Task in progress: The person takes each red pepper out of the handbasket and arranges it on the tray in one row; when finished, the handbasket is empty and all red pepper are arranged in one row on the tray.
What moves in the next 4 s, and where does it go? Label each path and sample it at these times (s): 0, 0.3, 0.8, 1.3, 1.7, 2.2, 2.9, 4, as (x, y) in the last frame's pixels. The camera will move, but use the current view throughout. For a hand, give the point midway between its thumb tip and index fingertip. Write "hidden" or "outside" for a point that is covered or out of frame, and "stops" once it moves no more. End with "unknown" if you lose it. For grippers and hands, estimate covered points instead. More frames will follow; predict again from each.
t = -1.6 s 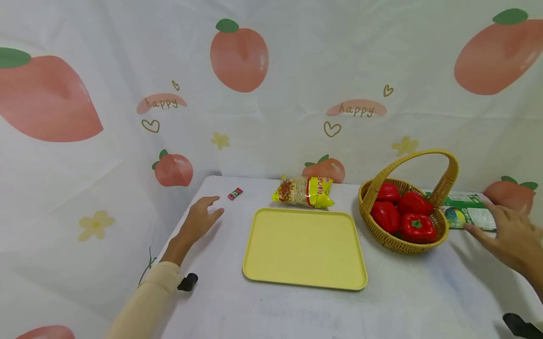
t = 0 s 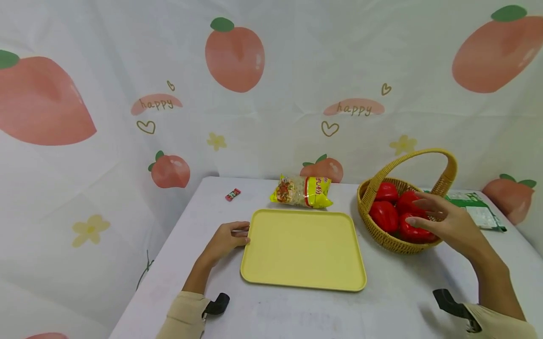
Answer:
red bell pepper: (415, 228) (415, 228) (415, 228) (415, 228) (417, 227) (416, 226) (418, 223) (390, 220)
right hand: (412, 207) (414, 208) (423, 215) (421, 221) (419, 224) (419, 225) (423, 221) (397, 217)

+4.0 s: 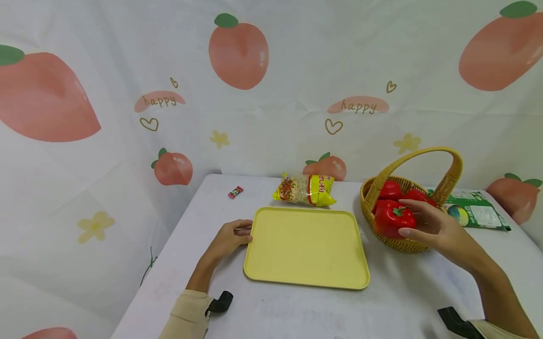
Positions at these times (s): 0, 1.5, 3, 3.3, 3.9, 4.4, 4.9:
red bell pepper: (394, 218) (286, 225) (276, 221) stops
right hand: (401, 216) (285, 221) (275, 217) (276, 217) (283, 217) (307, 221) (347, 224)

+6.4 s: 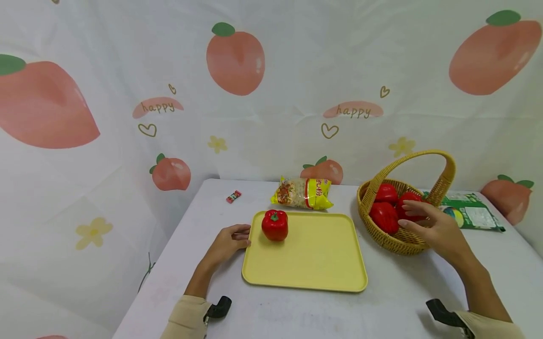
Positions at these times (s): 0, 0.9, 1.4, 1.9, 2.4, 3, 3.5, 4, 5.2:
red bell pepper: (384, 218) (384, 218) (384, 218) (384, 218) (384, 218) (385, 219) (386, 221) (388, 222) (409, 221)
right hand: (402, 214) (393, 202) (388, 199) (382, 204) (382, 208) (383, 213) (385, 215) (388, 217) (411, 215)

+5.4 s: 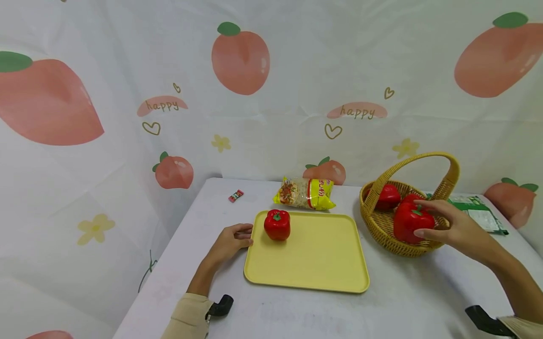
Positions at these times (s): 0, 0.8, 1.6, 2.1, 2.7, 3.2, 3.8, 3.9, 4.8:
red bell pepper: (413, 222) (372, 222) (337, 222) (328, 224) stops
right hand: (417, 217) (373, 219) (335, 221) (328, 222) (326, 225) (328, 226) (327, 227) (327, 227) (344, 219)

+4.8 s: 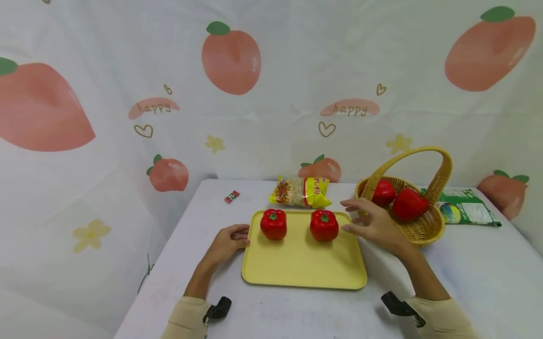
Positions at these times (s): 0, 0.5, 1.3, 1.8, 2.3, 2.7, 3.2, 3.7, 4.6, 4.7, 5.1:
red bell pepper: (383, 193) (383, 193) (383, 193) (383, 193) (383, 193) (383, 193) (380, 192) (379, 192) (393, 185) (396, 187) (401, 198)
right hand: (340, 217) (381, 210) (403, 181) (388, 176) (385, 179) (380, 184) (380, 190) (381, 192) (392, 179) (395, 182) (405, 192)

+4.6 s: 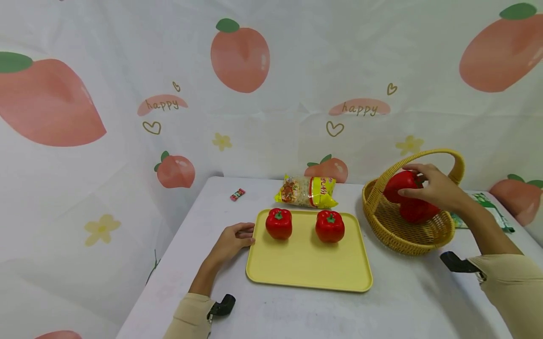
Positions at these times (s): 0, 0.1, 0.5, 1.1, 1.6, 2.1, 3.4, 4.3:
red bell pepper: (402, 186) (405, 189) (410, 200) (406, 223) (381, 238) (362, 243) (317, 252) (290, 256)
right hand: (401, 181) (404, 183) (414, 195) (403, 218) (377, 235) (356, 240) (312, 250) (285, 257)

